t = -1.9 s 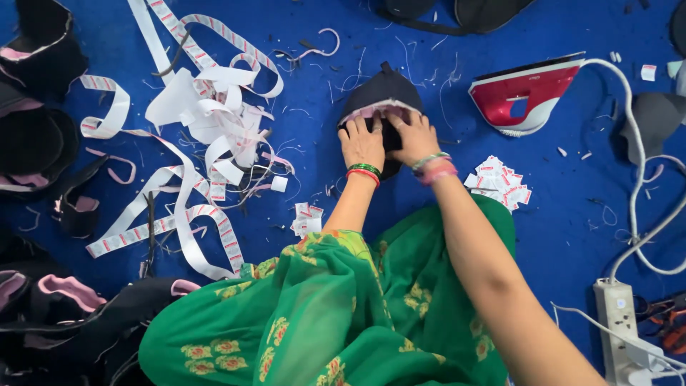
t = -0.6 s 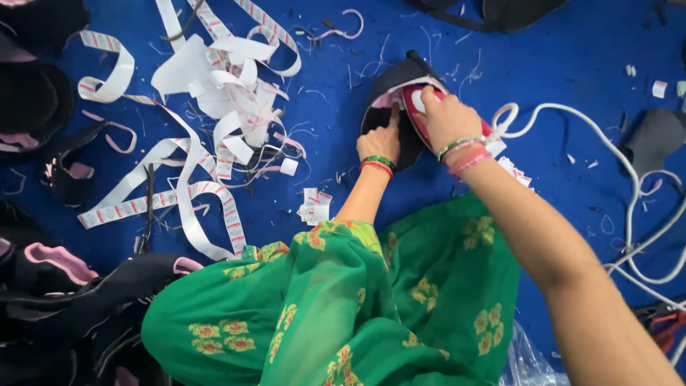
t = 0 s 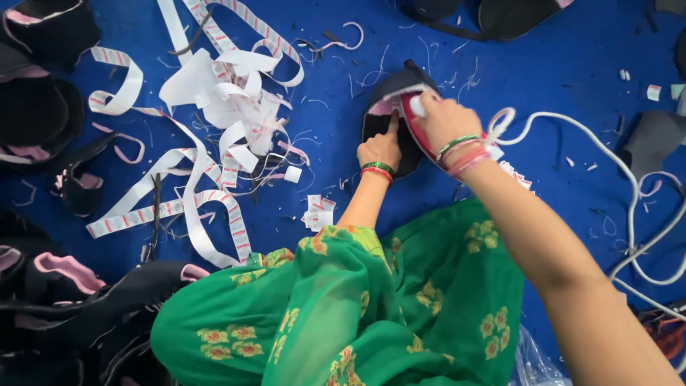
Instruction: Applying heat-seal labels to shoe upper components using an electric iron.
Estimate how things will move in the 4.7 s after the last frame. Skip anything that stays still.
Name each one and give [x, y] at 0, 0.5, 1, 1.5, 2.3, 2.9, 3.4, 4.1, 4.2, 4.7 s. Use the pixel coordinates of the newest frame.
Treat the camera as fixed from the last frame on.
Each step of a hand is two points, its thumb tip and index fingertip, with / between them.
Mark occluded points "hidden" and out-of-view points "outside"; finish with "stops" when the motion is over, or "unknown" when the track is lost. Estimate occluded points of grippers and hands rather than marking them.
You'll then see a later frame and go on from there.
red and white electric iron: [439, 127] [451, 131] [440, 123] [451, 136] [450, 134] [443, 125] [451, 132] [446, 129] [453, 140] [473, 135]
left hand: [389, 141]/[396, 109] [378, 144]/[378, 132] [396, 146]/[386, 107] [396, 145]/[384, 105] [390, 144]/[382, 103] [393, 146]/[382, 105] [392, 147]/[385, 106] [384, 150]/[387, 106] [385, 151]/[386, 103] [388, 130]/[394, 105]
right hand: [414, 119]/[426, 98] [428, 120]/[441, 98] [414, 118]/[425, 93] [427, 126]/[441, 102] [426, 131]/[425, 109] [419, 117]/[427, 95] [435, 116]/[441, 97] [419, 117]/[428, 99] [425, 130]/[429, 112] [446, 124]/[459, 102]

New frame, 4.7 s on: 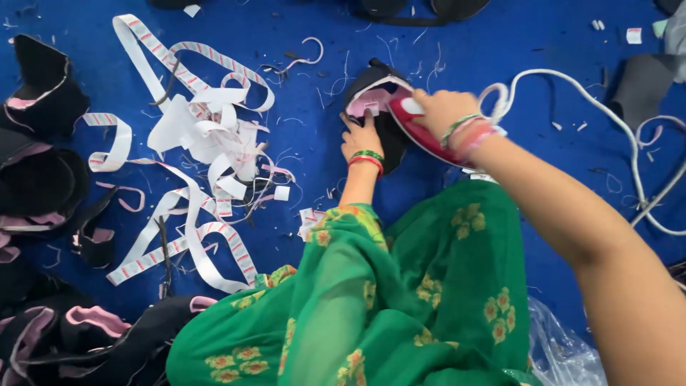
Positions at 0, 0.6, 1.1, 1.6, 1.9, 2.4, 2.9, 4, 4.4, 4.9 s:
red and white electric iron: [433, 124] [486, 76] [529, 92] [500, 117] stops
black shoe upper with pink lining: [377, 112] outside hidden hidden hidden hidden hidden hidden hidden hidden
black shoe upper with pink lining: [155, 326] [155, 326] [155, 326] [149, 371] [150, 278] [383, 182] [368, 173] [368, 164] stops
small white heat-seal label: hidden hidden hidden hidden hidden hidden hidden [315, 231] [372, 155] [369, 151]
left hand: [366, 133]/[368, 109] [307, 41]/[304, 41] [257, 377]/[265, 327] [166, 367]/[168, 306] [157, 310]/[112, 264] [357, 203]/[367, 181] [369, 203]/[343, 166] [313, 233]/[310, 228] [366, 149]/[368, 143] [366, 143]/[367, 135]
right hand: [416, 117]/[425, 94] [481, 95]/[501, 91] [507, 112]/[540, 93] [487, 186]/[490, 182] [410, 203]/[410, 197] [401, 191]/[396, 170] [414, 181]/[427, 172] [376, 195]/[371, 158] [375, 189]/[373, 158] [374, 191]/[384, 148]

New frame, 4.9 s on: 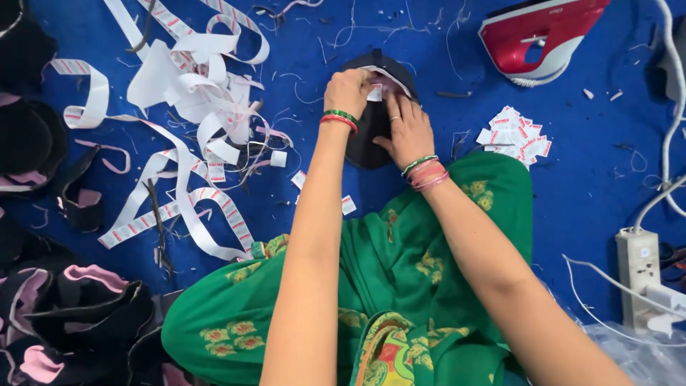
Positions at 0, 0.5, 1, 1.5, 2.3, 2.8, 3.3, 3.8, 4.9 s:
black shoe upper with pink lining: [375, 105] [372, 103] [370, 104] [372, 106] [371, 105] [369, 106] [370, 109] [371, 106] [358, 99]
small white heat-seal label: [374, 93] [373, 90] [370, 91] [370, 92] [367, 92] [366, 93] [367, 94] [370, 94] [358, 86]
left hand: [371, 84]/[373, 74] [369, 93]/[368, 81] [369, 123]/[366, 91] [369, 128]/[366, 95] [361, 122]/[364, 92] [363, 125]/[362, 93] [360, 123]/[363, 93] [362, 123]/[364, 95] [354, 120]/[353, 87]
right hand: [376, 141]/[391, 91] [377, 142]/[379, 94] [378, 139]/[377, 92] [380, 141]/[376, 89] [379, 141]/[373, 88] [378, 138]/[374, 88] [377, 140]/[372, 90] [378, 142]/[374, 94] [451, 137]/[464, 116]

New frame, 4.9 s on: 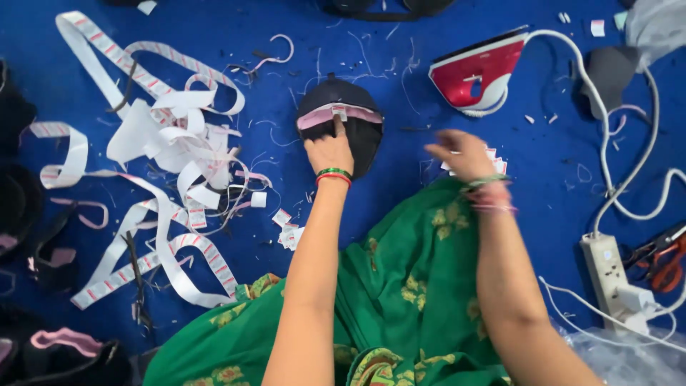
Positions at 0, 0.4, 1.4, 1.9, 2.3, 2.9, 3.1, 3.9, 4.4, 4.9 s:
red and white electric iron: [476, 75] [473, 85] [384, 134] [379, 129] [373, 125] [368, 127] [364, 129] [366, 130] [376, 132] [373, 133]
left hand: [338, 142]/[336, 112] [339, 151]/[333, 114] [341, 150]/[336, 116] [342, 151]/[336, 117] [338, 149]/[337, 127] [333, 142]/[319, 109] [331, 143]/[318, 108] [328, 149]/[323, 109] stops
right hand: [427, 150]/[436, 133] [470, 101]/[492, 91] [359, 137]/[362, 109] [359, 128]/[362, 104] [352, 122]/[358, 101] [351, 124]/[358, 104] [346, 125]/[349, 102] [344, 117]/[353, 96] [351, 127]/[359, 105] [346, 120]/[355, 98]

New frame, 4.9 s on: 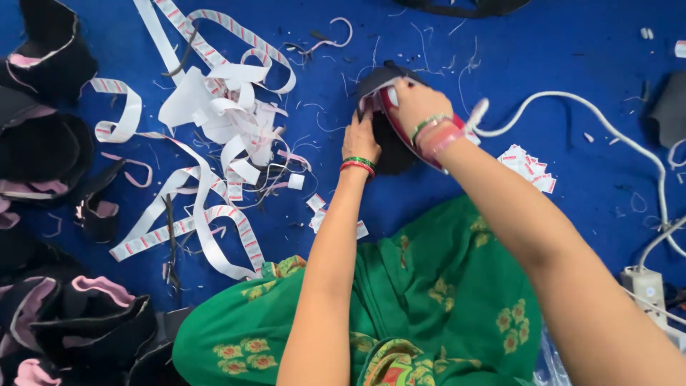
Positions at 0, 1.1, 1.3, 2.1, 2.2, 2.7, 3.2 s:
red and white electric iron: [418, 122] [542, 77] stops
black shoe upper with pink lining: [96, 315] [96, 315] [96, 315] [81, 340] [57, 325] [384, 124] [384, 138]
left hand: [370, 140]/[367, 96] [298, 105]/[293, 58] [189, 282]/[170, 252] [73, 361]/[61, 360] [32, 352]/[24, 342] [353, 141]/[358, 121] [363, 163]/[360, 112]
right hand: [392, 107]/[404, 85] [530, 101]/[556, 86] [529, 99]/[565, 77] [431, 172]/[429, 166] [420, 177]/[418, 171] [409, 175]/[417, 130] [401, 168]/[414, 130]

